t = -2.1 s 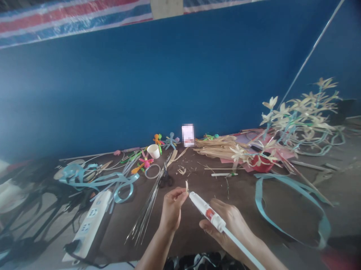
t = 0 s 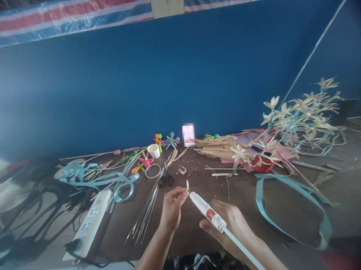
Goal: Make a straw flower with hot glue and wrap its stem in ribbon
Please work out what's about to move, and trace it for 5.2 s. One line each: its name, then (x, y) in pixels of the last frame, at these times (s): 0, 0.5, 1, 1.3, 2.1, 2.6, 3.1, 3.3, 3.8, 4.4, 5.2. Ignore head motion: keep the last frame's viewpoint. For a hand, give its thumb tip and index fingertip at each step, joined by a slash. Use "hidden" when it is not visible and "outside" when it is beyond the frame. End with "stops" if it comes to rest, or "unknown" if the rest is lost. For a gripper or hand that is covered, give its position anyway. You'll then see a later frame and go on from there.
white hot glue gun: (209, 212) (212, 210) (213, 212) (220, 204) (210, 200) (212, 205) stops
small straw petal: (187, 184) (187, 185) (186, 185) (185, 185) (191, 181) (196, 184) stops
left hand: (188, 193)/(189, 194) (188, 193)/(188, 192) (185, 191)/(185, 192) (184, 189)/(183, 191) (190, 187)/(191, 187) (195, 191)/(196, 189) (192, 188)/(196, 192) (193, 187)/(196, 196) (196, 190)/(198, 194) stops
right hand: (202, 222)/(214, 222) (205, 219)/(218, 222) (207, 221)/(220, 225) (217, 211)/(224, 213) (207, 192)/(206, 186) (197, 188)/(196, 189) stops

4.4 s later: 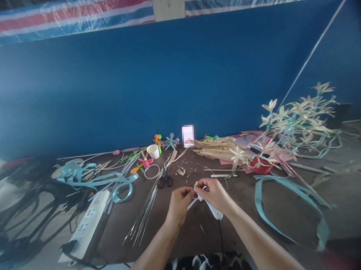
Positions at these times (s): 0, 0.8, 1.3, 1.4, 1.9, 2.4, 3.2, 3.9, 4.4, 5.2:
small straw petal: (195, 185) (195, 185) (194, 185) (194, 185) (190, 184) (190, 185) (173, 182) (178, 180) (183, 181) (185, 181)
left hand: (195, 191)/(197, 192) (195, 192)/(197, 193) (196, 193)/(196, 188) (195, 192)/(196, 188) (193, 191)/(192, 185) (193, 192)/(193, 186) (176, 188)/(177, 186) (180, 185)/(180, 184) (185, 186)/(184, 185) (187, 184)/(188, 182)
right hand: (197, 189)/(196, 191) (197, 189)/(197, 193) (196, 190)/(196, 193) (195, 190)/(195, 193) (194, 188)/(191, 189) (193, 187)/(192, 192) (186, 169)/(185, 167) (191, 174)/(188, 175) (192, 180)/(189, 181) (190, 182)/(189, 183)

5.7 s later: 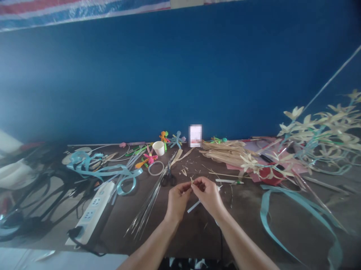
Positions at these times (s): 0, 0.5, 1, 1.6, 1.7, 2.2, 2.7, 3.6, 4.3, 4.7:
small straw petal: (191, 181) (192, 181) (193, 181) (192, 182) (190, 182) (169, 175) (173, 176) (180, 166) (183, 172) (186, 174)
small straw petal: (192, 180) (193, 179) (194, 179) (181, 189) (181, 189) (181, 189) (184, 184) (189, 173) (192, 173) (192, 173)
left hand: (193, 189)/(193, 183) (193, 189)/(194, 183) (194, 189)/(195, 184) (193, 191)/(195, 187) (192, 190)/(194, 187) (172, 180)/(172, 178) (176, 182)/(176, 180) (183, 173)/(182, 171) (185, 178)/(186, 176) (189, 181)/(189, 178)
right hand: (195, 185)/(194, 186) (195, 185)/(196, 186) (195, 185)/(195, 184) (193, 186)/(195, 186) (191, 186)/(193, 186) (195, 181)/(192, 182) (184, 186)/(182, 186) (194, 176)/(193, 175) (197, 176)/(195, 177) (193, 179)/(192, 179)

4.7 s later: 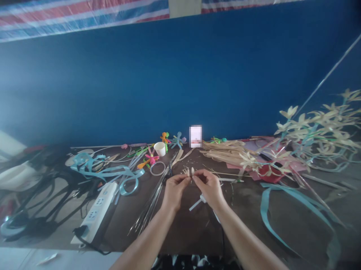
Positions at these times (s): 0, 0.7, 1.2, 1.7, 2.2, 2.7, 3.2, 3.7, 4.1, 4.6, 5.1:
small straw petal: (188, 173) (188, 173) (188, 174) (190, 181) (188, 176) stops
left hand: (190, 179)/(190, 176) (191, 179)/(191, 176) (191, 181)/(191, 177) (193, 185)/(195, 183) (191, 183)/(190, 181) (191, 182)/(190, 179) (190, 183)/(190, 181) (191, 184)/(191, 183) stops
right hand: (194, 177)/(193, 177) (194, 177)/(192, 179) (194, 177)/(193, 178) (194, 174)/(195, 175) (195, 175)/(195, 177) (193, 179)/(191, 180) (192, 180)/(191, 182) (193, 181)/(193, 182) (194, 181)/(195, 182) (194, 182)/(195, 183) (193, 182)/(191, 184)

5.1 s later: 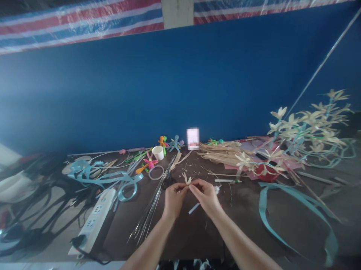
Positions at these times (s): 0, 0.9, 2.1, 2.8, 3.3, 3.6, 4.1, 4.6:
right hand: (191, 185)/(190, 187) (211, 211)/(217, 203) unknown

